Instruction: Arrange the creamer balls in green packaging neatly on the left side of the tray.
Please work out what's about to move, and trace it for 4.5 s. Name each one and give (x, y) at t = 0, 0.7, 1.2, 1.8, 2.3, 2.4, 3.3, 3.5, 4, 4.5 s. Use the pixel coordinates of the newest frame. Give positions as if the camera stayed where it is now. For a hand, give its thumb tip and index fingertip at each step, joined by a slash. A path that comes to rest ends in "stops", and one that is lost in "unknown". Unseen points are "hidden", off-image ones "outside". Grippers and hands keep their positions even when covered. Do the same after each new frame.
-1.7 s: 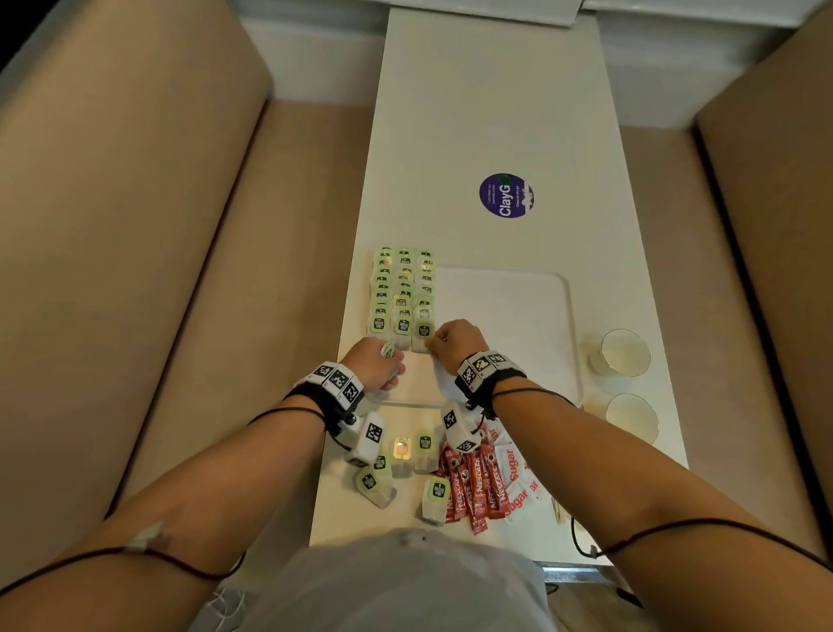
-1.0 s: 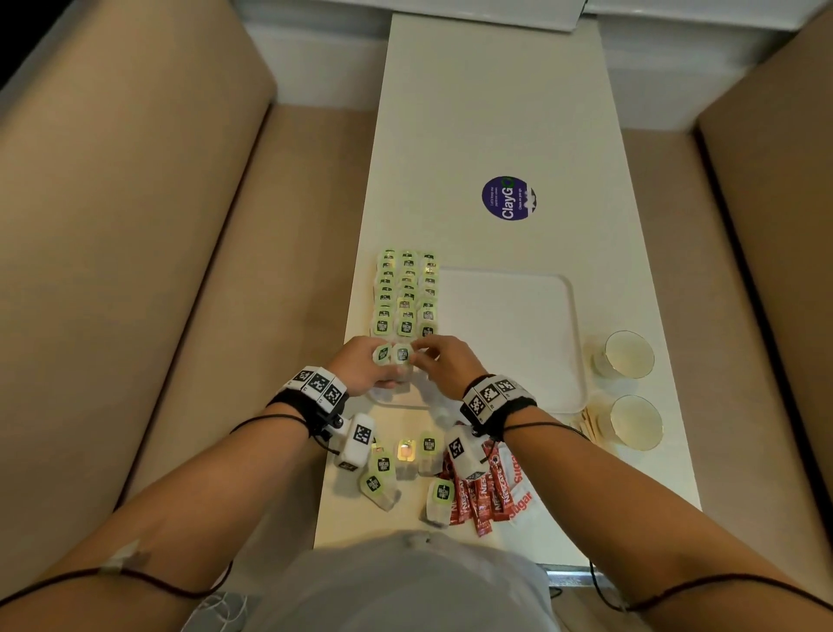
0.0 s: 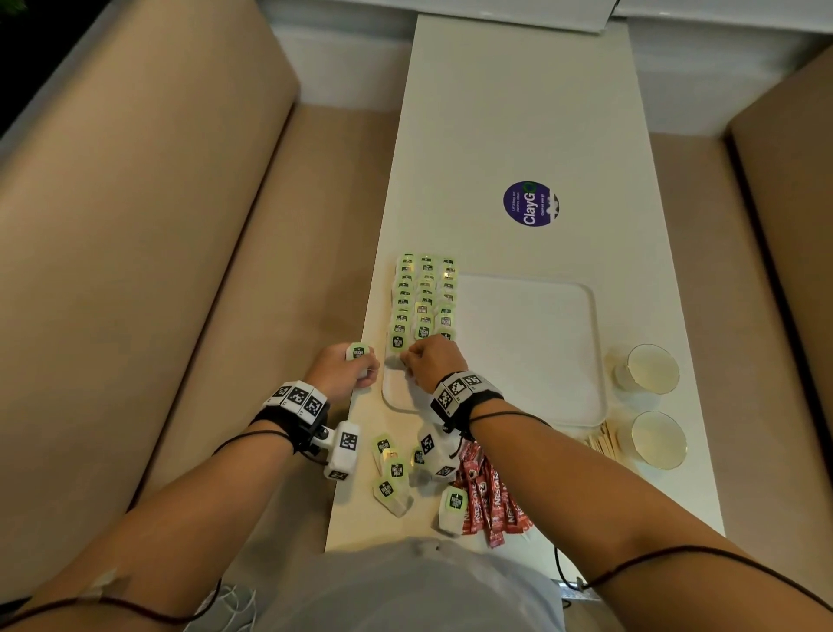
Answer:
green creamer cup: (358, 351) (382, 349) (405, 350) (422, 343) stops
green creamer cup: (419, 459) (419, 459) (419, 459) (419, 459) (419, 459) (419, 459) (422, 461) (427, 456) (434, 430) (423, 397)
green creamer cup: (419, 459) (419, 459) (419, 459) (419, 459) (419, 459) (419, 459) (458, 487) (459, 489) (468, 462) (454, 433)
left hand: (373, 363)/(374, 362) (394, 353)/(403, 358) (400, 344)/(402, 341) (391, 367)/(396, 349) (407, 403)/(404, 391) (413, 419)/(412, 408) (427, 477)/(430, 445) (433, 469)/(435, 445) (438, 450)/(441, 418) (433, 419)/(435, 384)
right hand: (404, 353)/(407, 374) (399, 367)/(394, 361) (416, 355)/(414, 363) (432, 356)/(435, 376) (427, 392)/(436, 392) (433, 415)/(439, 403) (448, 468)/(462, 453) (451, 468)/(465, 463) (454, 448)/(469, 447) (446, 414)/(451, 419)

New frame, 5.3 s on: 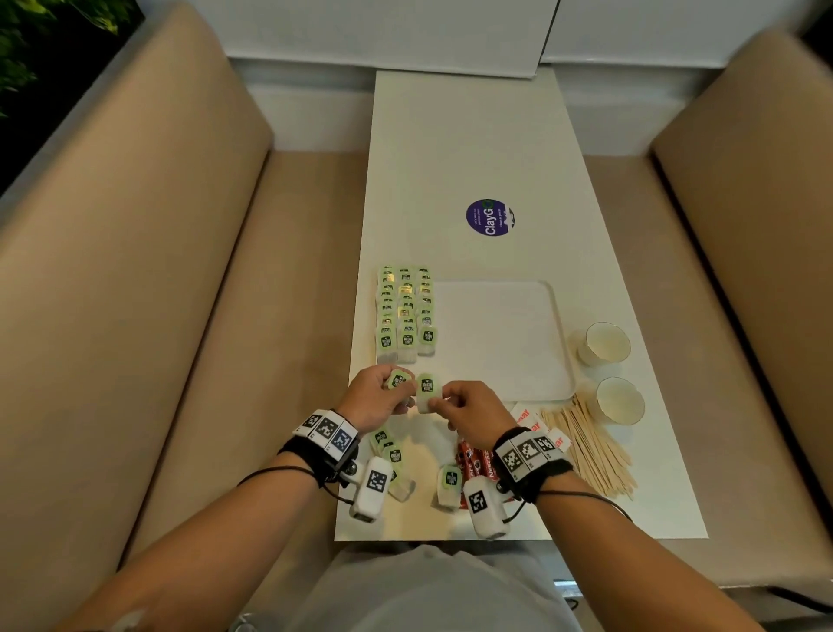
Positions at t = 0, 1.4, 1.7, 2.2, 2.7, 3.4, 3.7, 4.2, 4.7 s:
green creamer cup: (398, 381) (392, 374) (389, 372) (389, 365) (386, 354) stops
green creamer cup: (427, 387) (427, 343) stops
green creamer cup: (450, 482) (450, 482) (450, 482) (450, 482) (450, 482) (450, 482) (450, 482) (451, 489) (451, 440)
green creamer cup: (394, 456) (394, 456) (394, 456) (394, 456) (394, 456) (394, 456) (396, 453) (399, 447) (420, 436)
green creamer cup: (380, 438) (380, 438) (380, 438) (380, 438) (380, 438) (380, 438) (391, 441) (391, 430) (401, 425)
left hand: (415, 386)/(413, 382) (398, 382)/(401, 381) (402, 379)/(403, 373) (390, 373)/(383, 358) (366, 385)/(368, 380) (394, 458)/(386, 419) (400, 461)/(396, 427) (402, 452)/(397, 421) (422, 438)/(415, 433)
right hand: (431, 399)/(438, 410) (435, 357)/(440, 360) (409, 382)/(407, 386) (394, 377)/(404, 391) (394, 365)/(402, 379) (419, 420)/(425, 421) (432, 462)/(431, 446) (455, 479)/(440, 466) (448, 442)/(444, 440)

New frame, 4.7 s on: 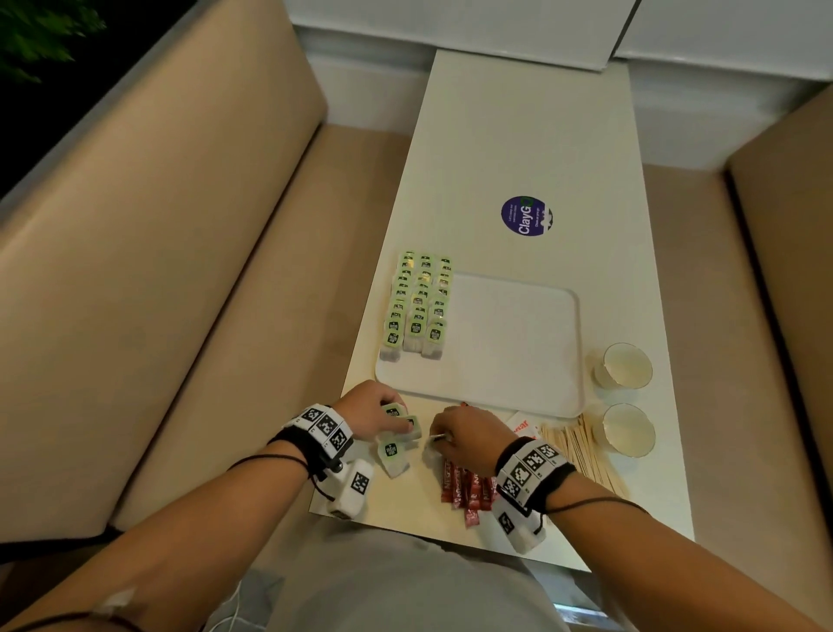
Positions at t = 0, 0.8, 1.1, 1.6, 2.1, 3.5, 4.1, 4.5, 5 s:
green creamer cup: (439, 437) (437, 371) (430, 366) (420, 358) (414, 340) stops
green creamer cup: hidden (407, 369) (407, 369) (393, 363) (381, 359) (430, 347) (431, 341) (433, 333) (433, 333)
green creamer cup: (407, 426) hidden hidden hidden hidden (386, 351) (391, 354) (395, 353) (395, 346)
green creamer cup: hidden hidden hidden hidden hidden hidden (382, 347) (380, 352) (356, 354)
green creamer cup: (392, 412) (394, 366) (393, 366) (384, 355) (370, 354) (376, 343) (380, 341) (380, 338) (355, 341)
left hand: (410, 429)/(403, 423) (429, 383)/(427, 370) (424, 390)/(426, 375) (414, 372)/(415, 371) (385, 386)/(394, 369) (390, 354)/(396, 358) (394, 370)/(395, 351) (394, 365)/(392, 354) (370, 365)/(368, 360)
right hand: (435, 438)/(433, 435) (429, 377)/(422, 367) (423, 371)/(424, 365) (422, 371)/(428, 391) (417, 360)/(417, 378) (437, 369)/(437, 386) (424, 354)/(439, 363) (406, 356)/(407, 367) (403, 362)/(408, 377)

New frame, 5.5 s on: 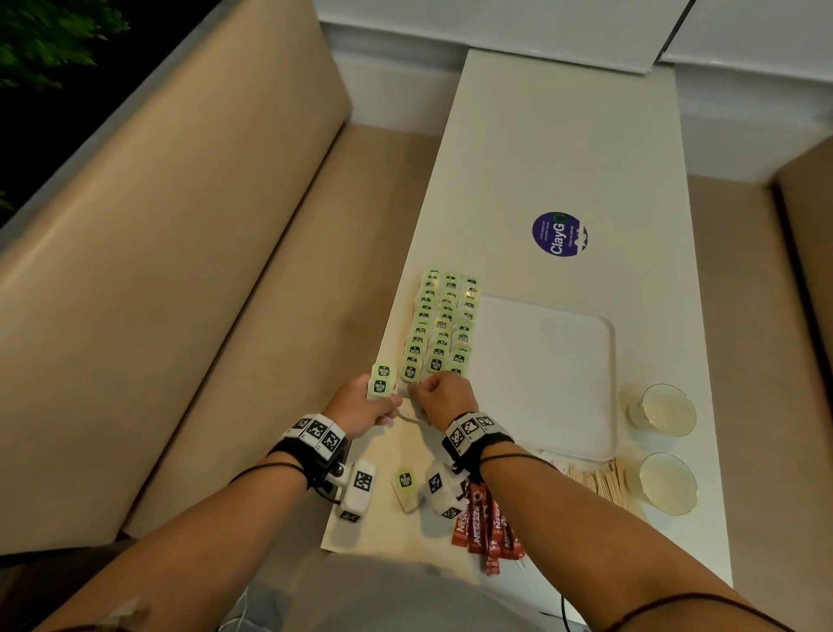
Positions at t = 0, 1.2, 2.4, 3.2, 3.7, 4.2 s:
green creamer cup: (380, 387) (401, 373) (432, 376) stops
green creamer cup: (383, 371) hidden (403, 354) (436, 369) (459, 380) (455, 383)
left hand: (397, 400)/(394, 392) (421, 382)/(416, 386) (410, 365)/(409, 355) (422, 377)/(424, 387) (415, 402)/(424, 391) (408, 393)/(420, 389)
right hand: (412, 384)/(423, 410) (436, 377)/(449, 397) (440, 391)/(445, 392) (435, 370)/(438, 369) (457, 389)/(473, 413) (455, 397)/(469, 404)

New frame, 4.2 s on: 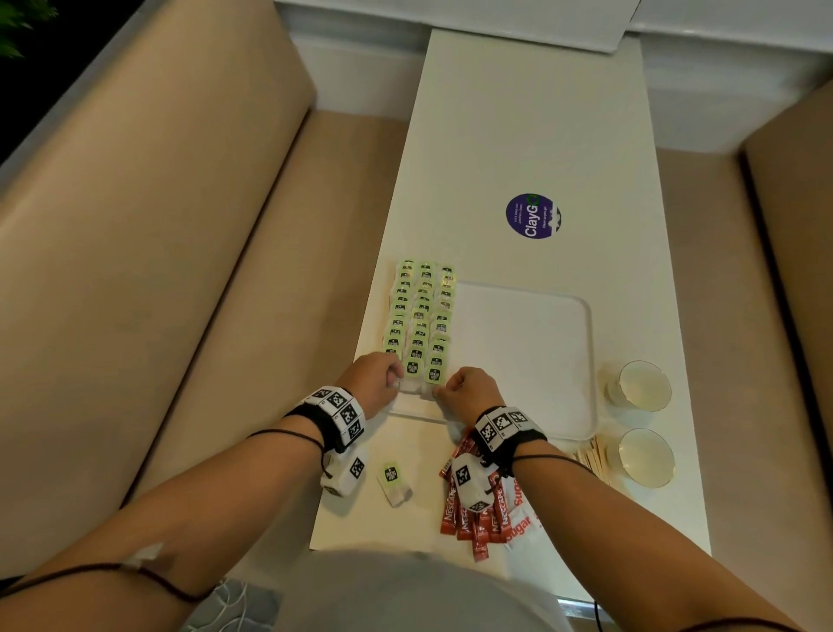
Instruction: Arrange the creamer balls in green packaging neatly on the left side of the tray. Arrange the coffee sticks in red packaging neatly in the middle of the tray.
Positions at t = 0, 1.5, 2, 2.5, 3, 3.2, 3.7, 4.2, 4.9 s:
green creamer cup: (392, 480) (391, 478) (404, 460) (418, 389) (410, 387) stops
red Nescafe coffee stick: hidden hidden hidden hidden hidden hidden (487, 466) (488, 467) (505, 452)
red Nescafe coffee stick: hidden hidden hidden hidden (456, 455) (456, 455) (456, 455) (468, 450) (481, 415)
left hand: (388, 388)/(400, 383) (392, 488)/(402, 463) (400, 467)/(405, 461) (410, 390)/(401, 397) (399, 391)/(401, 387) (402, 393)/(401, 379) (447, 440)/(440, 425) (460, 461)/(442, 466) (470, 424)/(474, 424)
right hand: (436, 388)/(450, 394) (400, 496)/(423, 490) (409, 470)/(415, 464) (444, 397)/(433, 404) (475, 407)/(466, 407) (474, 411)/(465, 411) (503, 439)/(510, 450) (484, 486)/(513, 494) (508, 435)/(519, 460)

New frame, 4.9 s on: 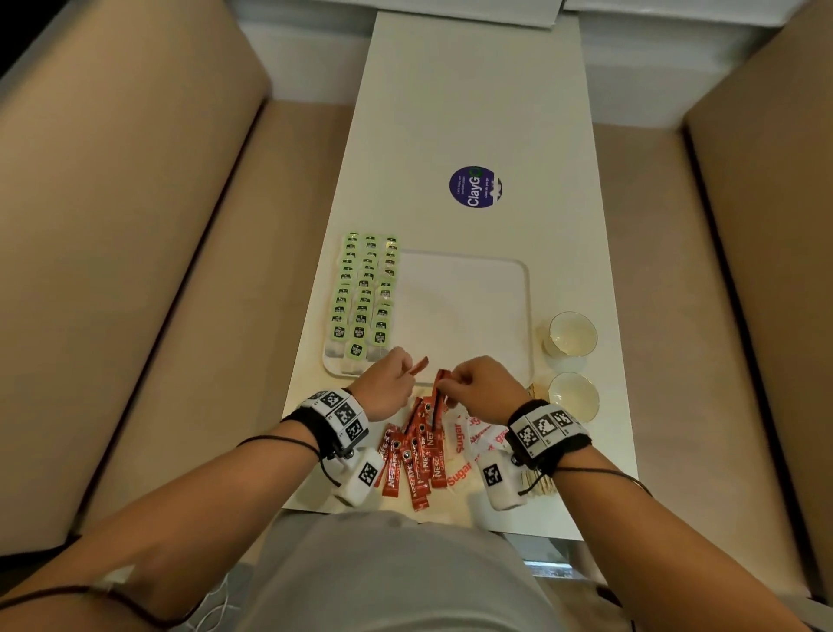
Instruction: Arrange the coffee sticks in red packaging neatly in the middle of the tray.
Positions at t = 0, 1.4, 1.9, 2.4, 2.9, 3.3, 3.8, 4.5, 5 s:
red Nescafe coffee stick: (439, 397) (418, 333) (417, 331) (423, 330) (423, 322) (419, 319) (430, 262) (423, 259) (423, 256)
red Nescafe coffee stick: (418, 367) (382, 322) (381, 309) (394, 301) (393, 313) (385, 303) (365, 269) (371, 256) (386, 269)
left hand: (408, 376)/(411, 376) (400, 340)/(398, 338) (405, 313)/(391, 327) (416, 308)/(406, 318) (407, 318)/(406, 324) (400, 311)/(400, 315) (370, 276)/(379, 270) (370, 261)/(378, 271) (371, 277)/(379, 271)
right hand: (441, 382)/(452, 404) (423, 333)/(421, 329) (426, 318)/(421, 323) (418, 328)/(415, 307) (438, 321)/(438, 335) (436, 319)/(436, 328) (458, 265)/(451, 269) (443, 259)/(442, 274) (443, 258)/(442, 273)

